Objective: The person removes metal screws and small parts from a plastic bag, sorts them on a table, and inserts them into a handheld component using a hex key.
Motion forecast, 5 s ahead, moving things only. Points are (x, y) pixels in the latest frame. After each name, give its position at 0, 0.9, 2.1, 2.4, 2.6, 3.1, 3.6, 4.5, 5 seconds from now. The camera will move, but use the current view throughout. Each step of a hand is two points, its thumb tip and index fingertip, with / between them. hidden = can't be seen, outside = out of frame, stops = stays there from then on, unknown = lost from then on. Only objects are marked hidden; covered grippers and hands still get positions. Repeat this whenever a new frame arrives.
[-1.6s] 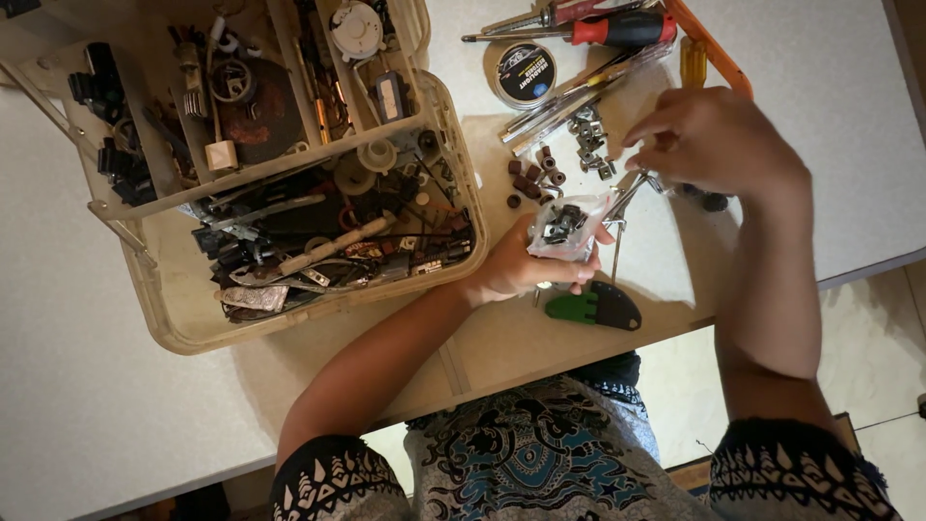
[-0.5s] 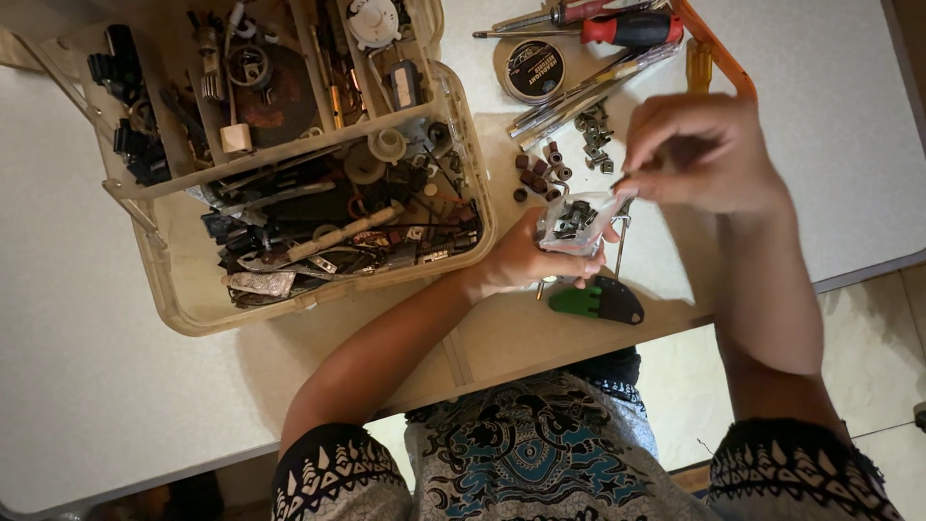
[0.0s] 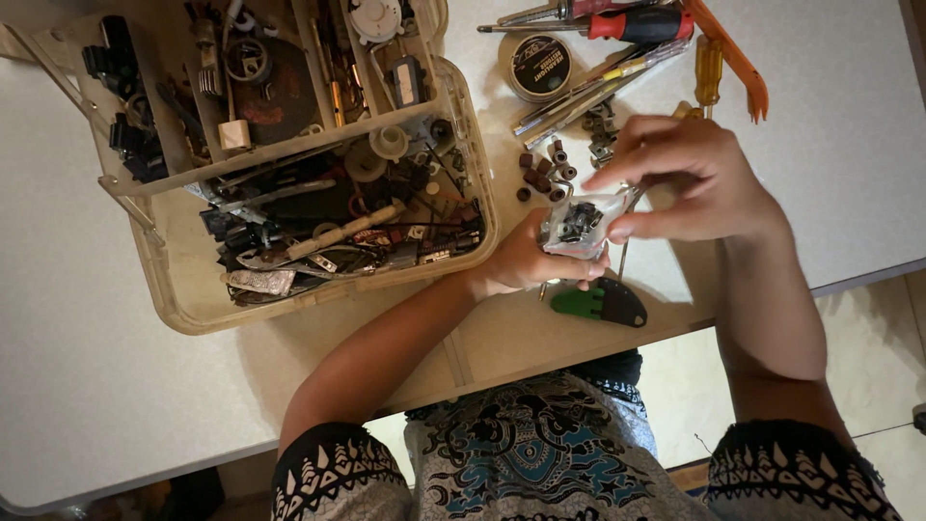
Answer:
left hand: (598, 272)/(610, 249) (599, 269)/(614, 239) (592, 269)/(614, 232) (596, 264)/(612, 232) (598, 261)/(614, 231) (597, 262)/(610, 225) (604, 266)/(620, 234) stops
right hand: (613, 226)/(599, 189) (621, 168)/(633, 154) (635, 179)/(629, 160) (627, 147)/(624, 130) (616, 164)/(610, 150) (616, 175)/(609, 160) (625, 189)/(628, 188) (624, 138)/(621, 124) (627, 148)/(625, 128)

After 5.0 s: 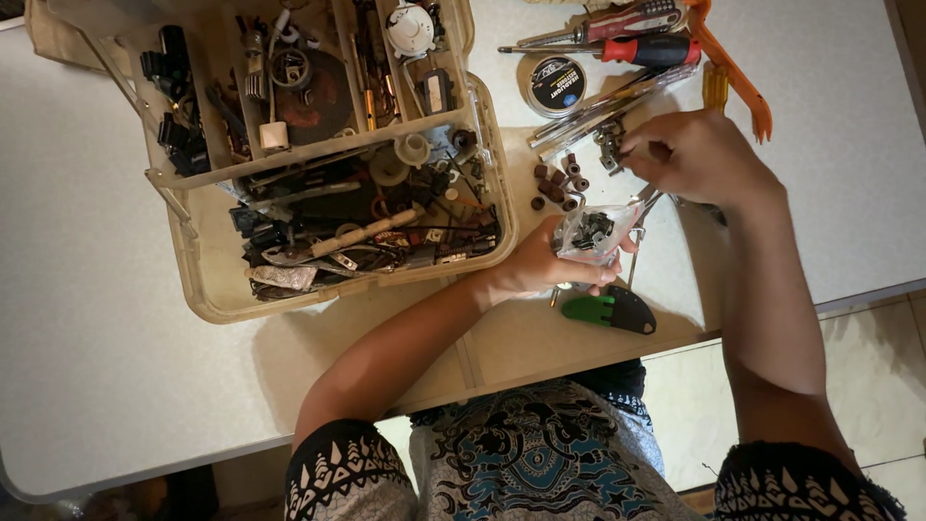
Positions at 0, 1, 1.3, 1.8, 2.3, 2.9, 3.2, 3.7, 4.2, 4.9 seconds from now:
small clear plastic bag of metal parts: (595, 233) (590, 236) (590, 241) (579, 233) (576, 228) (572, 222) (571, 224) (570, 224) (585, 239) (589, 243)
left hand: (612, 278)/(630, 249) (607, 281)/(626, 246) (608, 284)/(625, 248) (604, 270)/(622, 224) (597, 261)/(619, 222) (597, 257)/(614, 223) (597, 260)/(613, 224) (596, 261)/(613, 225) (603, 278)/(623, 238) (603, 283)/(620, 241)
right hand: (633, 167)/(632, 149) (638, 168)/(639, 170) (633, 205)/(624, 211) (629, 181)/(630, 166) (629, 194)/(608, 183) (620, 180)/(605, 168) (620, 182)/(606, 170) (622, 191)/(618, 169) (640, 194)/(656, 180) (668, 137)/(666, 128)

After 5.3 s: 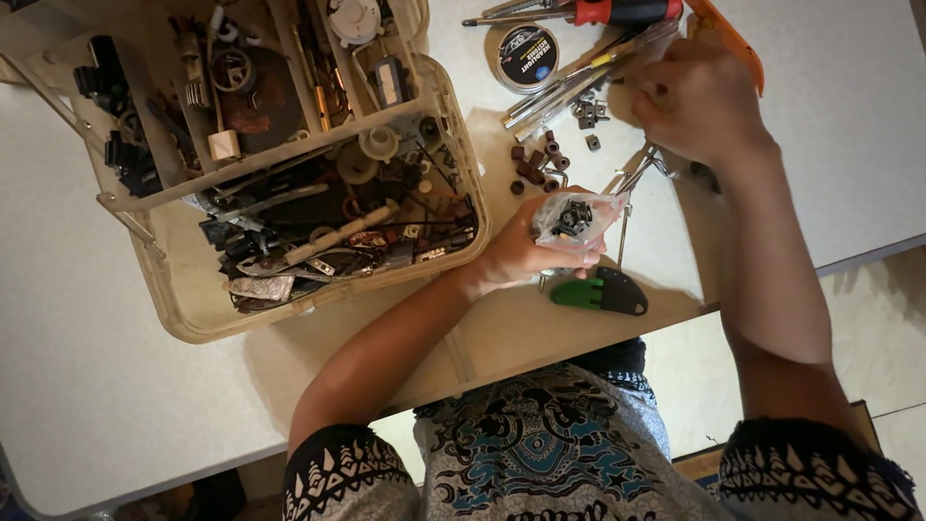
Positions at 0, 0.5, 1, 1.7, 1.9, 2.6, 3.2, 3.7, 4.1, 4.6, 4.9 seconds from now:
small clear plastic bag of metal parts: (576, 221) (576, 221) (576, 220) (577, 224) (578, 222) (580, 221) (577, 220) (575, 223) (556, 214) (557, 213) (569, 219)
small square metal clip nut: (592, 142) (592, 142) (592, 142) (592, 142) (592, 142) (592, 142) (592, 142) (592, 142) (592, 142) (596, 139) (597, 192)
right hand: (649, 98)/(641, 83) (621, 102)/(621, 96) (625, 154)/(623, 161) (651, 100)/(636, 82) (631, 124)/(624, 113) (619, 145)/(618, 127) (633, 139)/(624, 127) (611, 185)/(602, 187) (615, 123)/(610, 110) (603, 151)/(596, 129) (603, 195)/(604, 179)

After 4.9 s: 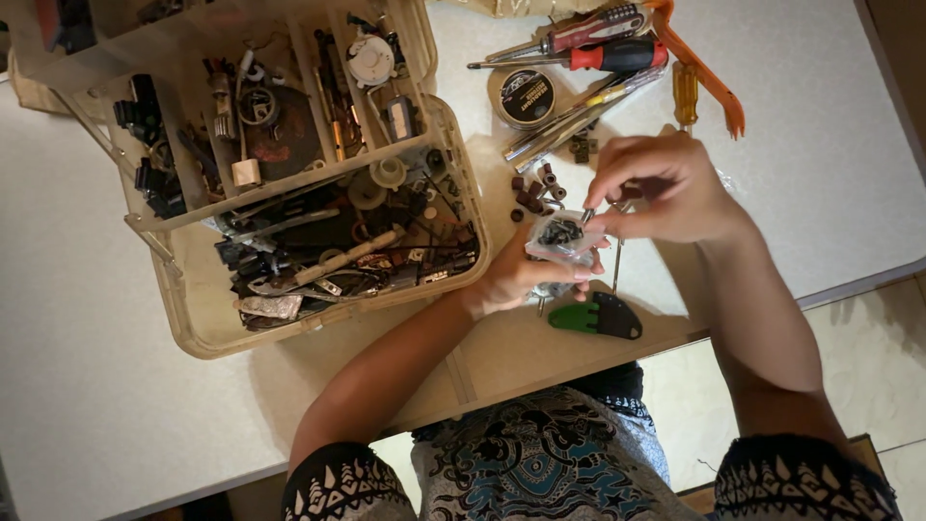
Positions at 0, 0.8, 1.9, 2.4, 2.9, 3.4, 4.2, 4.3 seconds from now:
small dark screw: hidden hidden hidden hidden (590, 149) (600, 183) hidden hidden
right hand: (593, 219)/(593, 204) (636, 129)/(620, 117) (608, 135)/(597, 124) (603, 152)/(584, 133) (598, 161)/(599, 141) (616, 187)/(619, 175) (606, 137)/(600, 124) (595, 144)/(591, 127)

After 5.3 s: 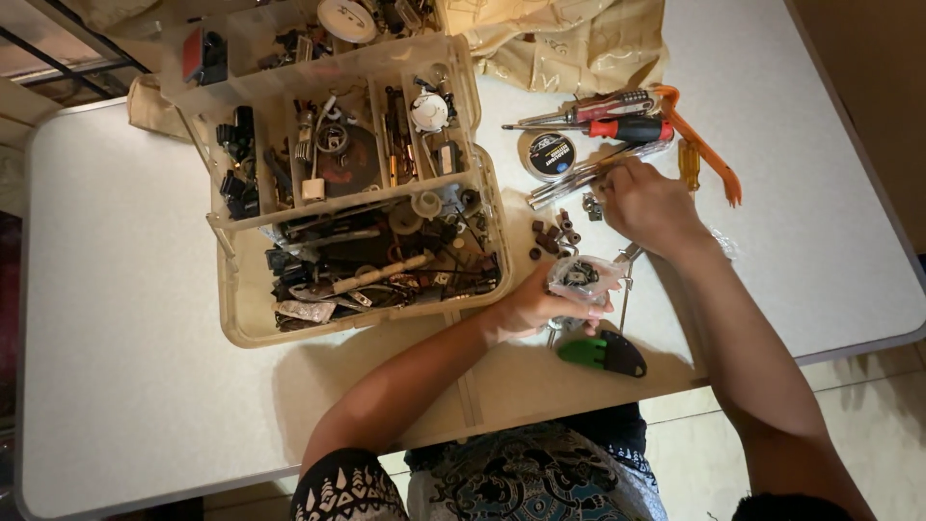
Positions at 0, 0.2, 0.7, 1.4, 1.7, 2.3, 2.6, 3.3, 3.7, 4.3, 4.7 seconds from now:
right hand: (607, 194)/(617, 184) (602, 186)/(615, 175) (608, 254)/(609, 254) (613, 190)/(605, 178) (595, 196)/(593, 185) (602, 207)/(602, 188) (622, 233)/(617, 225) (602, 289)/(595, 270) (624, 203)/(621, 178) (596, 226)/(599, 201) (612, 212)/(606, 201)

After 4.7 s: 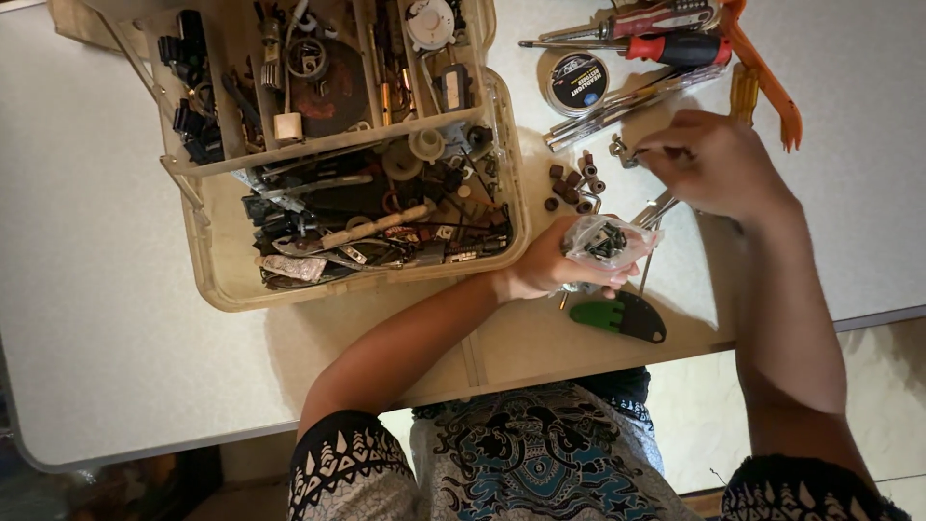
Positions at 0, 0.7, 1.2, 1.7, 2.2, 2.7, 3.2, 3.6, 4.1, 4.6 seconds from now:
right hand: (649, 161)/(643, 148) (655, 243)/(653, 233) (655, 217)/(660, 212) (646, 172)/(644, 156) (649, 178)/(641, 171) (655, 160)/(645, 158) (629, 159)/(611, 128) (635, 157)/(631, 135) (630, 244)/(629, 219) (617, 160)/(612, 142)

